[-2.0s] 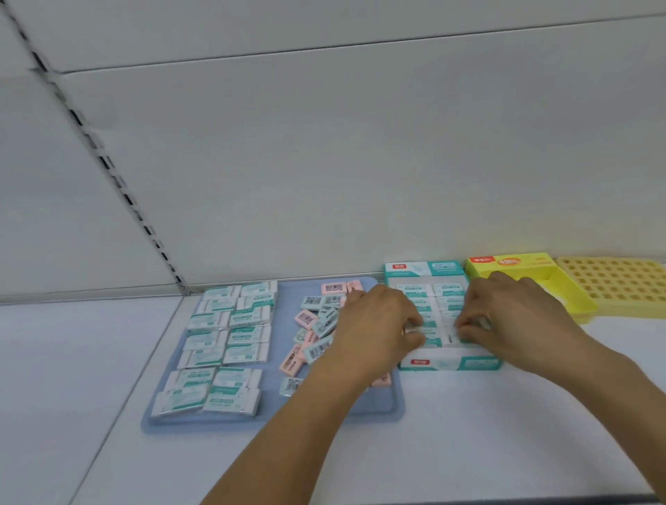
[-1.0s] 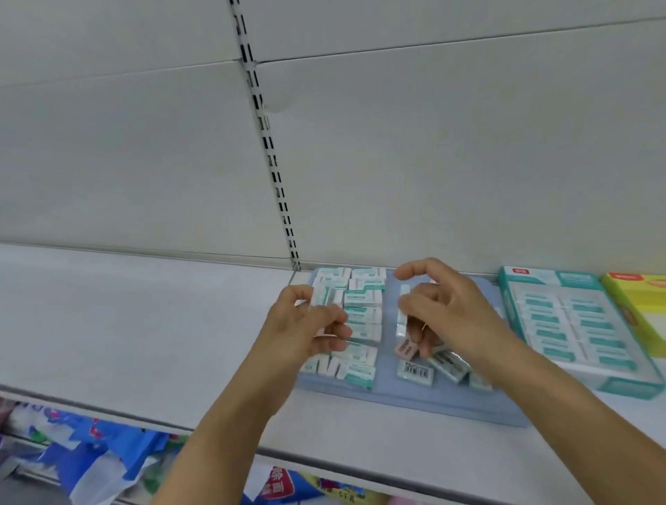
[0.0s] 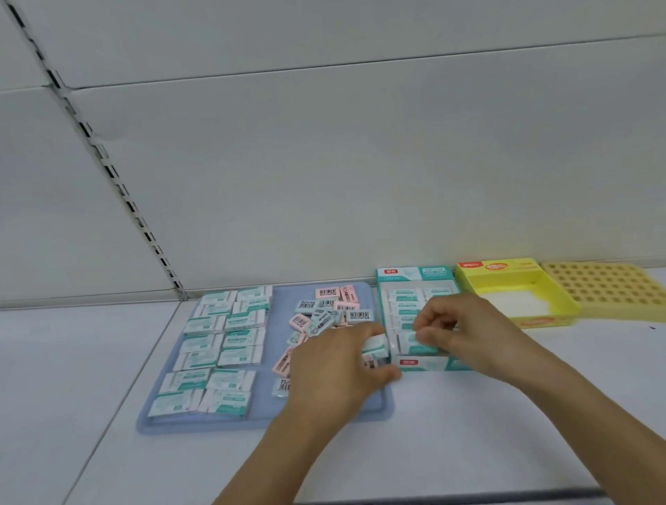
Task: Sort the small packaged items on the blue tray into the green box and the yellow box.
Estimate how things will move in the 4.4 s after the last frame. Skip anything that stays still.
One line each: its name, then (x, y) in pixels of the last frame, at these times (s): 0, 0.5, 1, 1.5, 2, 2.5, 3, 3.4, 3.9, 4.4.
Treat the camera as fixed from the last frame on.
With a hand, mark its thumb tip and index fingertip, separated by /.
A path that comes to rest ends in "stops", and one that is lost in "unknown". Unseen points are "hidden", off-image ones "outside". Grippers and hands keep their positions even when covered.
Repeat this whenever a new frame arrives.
white and teal eraser: (376, 346) (380, 344) (408, 308) (457, 337) (455, 351) stops
white and teal eraser: hidden hidden hidden hidden hidden hidden (238, 325) (274, 291) (402, 263) (398, 288)
white and teal eraser: hidden hidden hidden hidden hidden hidden (203, 328) (210, 320) (321, 291) (336, 282)
left hand: (402, 359)/(388, 316) (403, 347)/(385, 304) (395, 312)/(396, 305) (433, 344)/(426, 319) (407, 361)/(421, 363) (320, 325)/(329, 309) (212, 327)/(212, 305) (218, 304)/(232, 302) (332, 275)/(342, 287) (334, 280)/(357, 279)
right hand: (419, 335)/(421, 338) (412, 349)/(416, 350) (418, 310)/(416, 301) (466, 326)/(458, 322) (454, 345)/(449, 347) (358, 301)/(354, 303) (233, 332)/(248, 317) (270, 286)/(280, 288) (416, 257)/(410, 270) (409, 282)/(411, 278)

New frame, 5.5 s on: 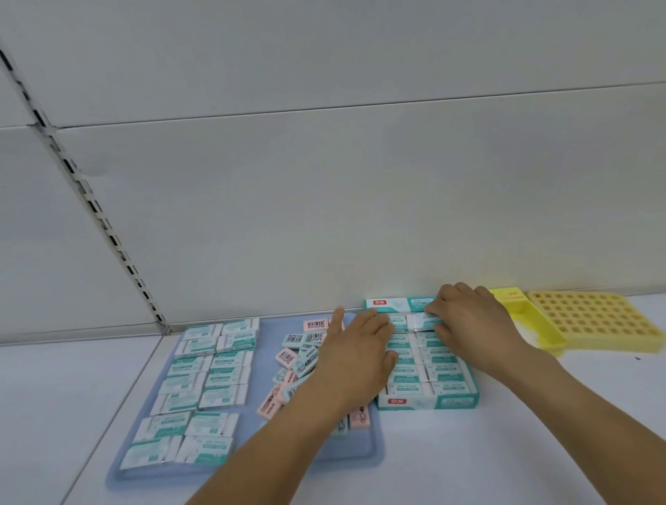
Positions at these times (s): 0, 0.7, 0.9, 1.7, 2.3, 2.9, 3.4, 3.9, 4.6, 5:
white and teal eraser: hidden hidden (229, 343) (234, 343) (353, 310) (396, 339) stops
white and teal eraser: hidden hidden hidden (200, 368) (260, 340) (335, 325) (428, 308) (433, 336) stops
left hand: (399, 342)/(393, 315) (241, 345)/(248, 314) (191, 355)/(200, 327) (213, 369)/(210, 358) (259, 349)/(260, 339) (335, 323)/(348, 328) (379, 301)/(386, 317) (434, 372)/(405, 341) (205, 342)/(208, 319) (212, 340)/(209, 326)
right hand: (432, 313)/(424, 306) (296, 337)/(291, 320) (234, 342)/(232, 320) (240, 349)/(249, 334) (371, 317)/(364, 301) (398, 334)/(397, 326) (436, 315)/(426, 294) (436, 331)/(429, 328) (251, 329)/(247, 313) (230, 339)/(244, 330)

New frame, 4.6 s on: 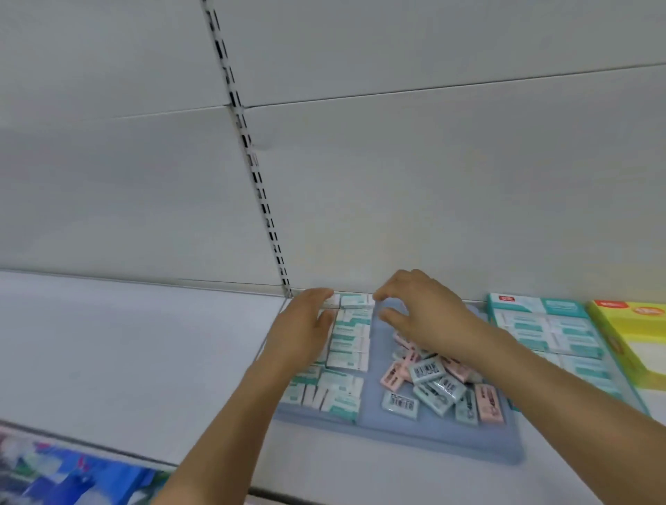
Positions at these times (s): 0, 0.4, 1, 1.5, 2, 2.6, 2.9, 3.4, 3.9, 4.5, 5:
white and teal eraser: (355, 314) (349, 312) (435, 306) (549, 358) (542, 357) (534, 356) stops
white and teal eraser: hidden (326, 308) (391, 303) (453, 322) (480, 323) (599, 356) (589, 361) (587, 364) stops
white and teal eraser: (338, 404) (338, 404) (338, 404) (338, 404) (338, 404) (338, 404) (338, 404) (334, 402) (329, 400) (358, 367) (457, 331)
white and teal eraser: (292, 393) (292, 393) (292, 393) (292, 393) (292, 393) (292, 393) (292, 393) (291, 394) (290, 395) (300, 365) (414, 326)
left hand: (332, 308)/(332, 288) (332, 308)/(327, 295) (422, 310)/(426, 309) (443, 308)/(465, 323) (469, 307)/(481, 299) (550, 370)/(518, 367) (553, 380)/(518, 366) (387, 369)/(388, 346) (303, 398)/(302, 376) (310, 369)/(306, 359) (439, 329)/(438, 344)
right hand: (378, 303)/(372, 288) (349, 310)/(361, 304) (443, 322)/(445, 296) (564, 373)/(568, 353) (513, 331)/(517, 320) (600, 360)/(587, 339) (585, 361)/(579, 361) (421, 346)/(415, 336) (329, 405)/(341, 382) (367, 376)/(364, 360) (479, 323)/(467, 339)

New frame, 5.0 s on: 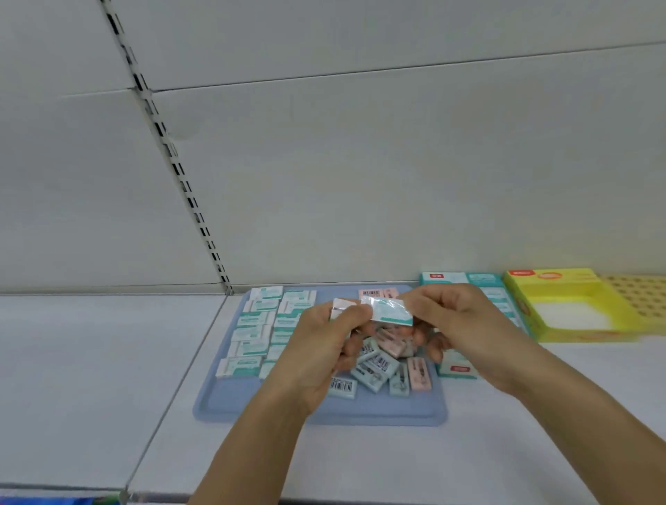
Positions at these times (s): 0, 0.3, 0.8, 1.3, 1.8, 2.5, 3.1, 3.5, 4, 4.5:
white and teal eraser: (387, 310) (447, 301) (459, 340) (461, 340) stops
white and teal eraser: (342, 309) (399, 299) (395, 305) (440, 289) (516, 335) (510, 341) (504, 346) stops
white and teal eraser: (282, 370) (282, 370) (282, 370) (282, 370) (282, 370) (282, 370) (272, 376) (328, 325) (454, 316) (466, 354)
white and teal eraser: (238, 367) (238, 367) (238, 367) (238, 367) (238, 367) (238, 367) (243, 370) (257, 359) (372, 315) (396, 308)
left hand: (370, 311)/(369, 324) (426, 294)/(427, 294) (385, 284)/(408, 288) (425, 276)/(446, 271) (472, 363)/(463, 351) (388, 334)/(392, 317) (254, 374)/(245, 351) (261, 369)/(251, 358) (373, 317)/(377, 307) (399, 309)/(411, 302)
right hand: (406, 300)/(396, 317) (464, 290)/(457, 303) (465, 343)/(462, 339) (430, 302)/(445, 285) (508, 343)/(501, 326) (427, 321)/(423, 323) (271, 379)/(284, 364) (328, 336)/(320, 313) (462, 328)/(467, 303) (470, 361)/(461, 362)

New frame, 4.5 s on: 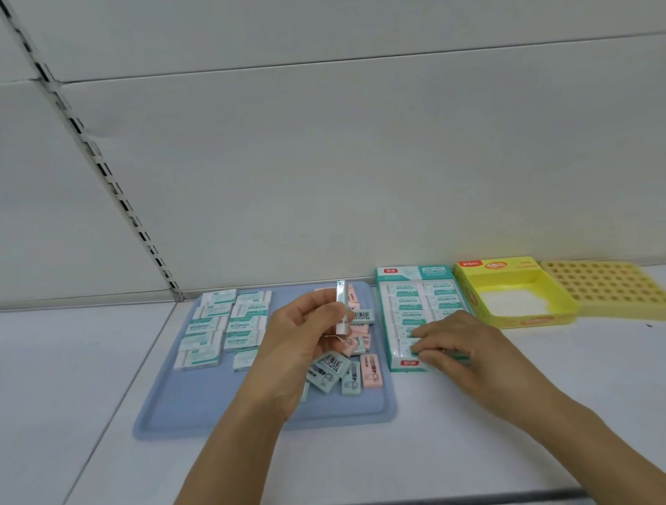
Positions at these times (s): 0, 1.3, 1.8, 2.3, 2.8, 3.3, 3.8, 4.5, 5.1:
white and teal eraser: (341, 307) (447, 309) (461, 348) stops
white and teal eraser: (246, 360) (246, 360) (246, 360) (242, 362) (238, 365) (376, 278) (399, 287) (402, 287) (405, 288)
white and teal eraser: hidden hidden hidden hidden (206, 360) (269, 317) (331, 298) (417, 279) (441, 286)
left hand: (344, 308)/(355, 301) (447, 307)/(450, 290) (428, 369)/(431, 336) (313, 326)/(321, 314) (213, 367)/(206, 350) (273, 317)/(275, 312) (336, 304)/(333, 286) (388, 272)/(409, 282) (420, 317)/(408, 283)
right hand: (416, 355)/(410, 356) (459, 297)/(455, 310) (469, 351)/(465, 358) (374, 314)/(370, 319) (246, 363)/(254, 351) (380, 274)/(376, 263) (407, 289)/(408, 283) (426, 264)/(421, 258) (446, 274)/(448, 279)

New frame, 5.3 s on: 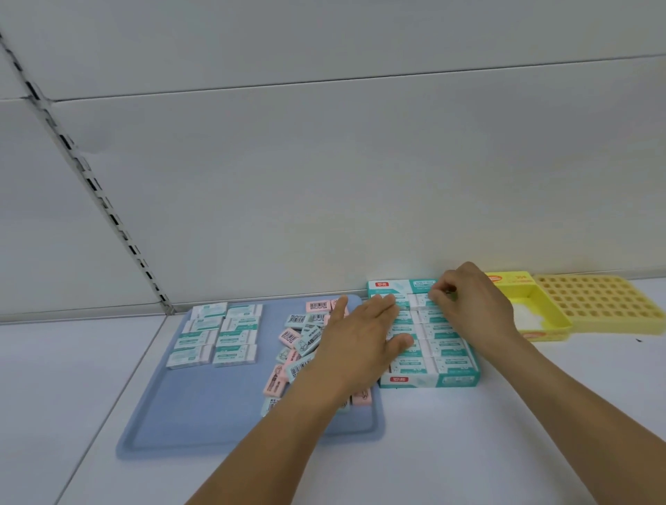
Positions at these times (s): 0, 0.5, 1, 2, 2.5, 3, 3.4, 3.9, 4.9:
white and teal eraser: (235, 355) (235, 355) (229, 358) (391, 317) (397, 316) (404, 316) (404, 316) hidden hidden
white and teal eraser: (189, 357) (188, 359) (187, 361) (309, 309) (391, 277) (443, 315) (436, 313) hidden hidden
white and teal eraser: hidden hidden hidden (235, 340) (235, 340) (235, 340) (235, 340) (278, 324) (372, 290)
white and teal eraser: hidden hidden hidden (195, 340) (195, 340) (195, 340) (195, 340) (195, 340) (246, 327)
left hand: (410, 332)/(399, 298) (194, 365)/(199, 340) (196, 358)/(192, 355) (304, 310)/(318, 308) (388, 296)/(392, 271) (409, 324)/(409, 308) (405, 343)/(400, 310) (269, 314)/(275, 296) (243, 324)/(256, 303)
right hand: (434, 286)/(437, 290) (234, 345)/(232, 336) (217, 368)/(227, 347) (405, 306)/(412, 314) (391, 295)/(394, 298) (451, 299)/(443, 306) (439, 315)/(430, 312) (319, 313)/(314, 300) (381, 279)/(384, 297)

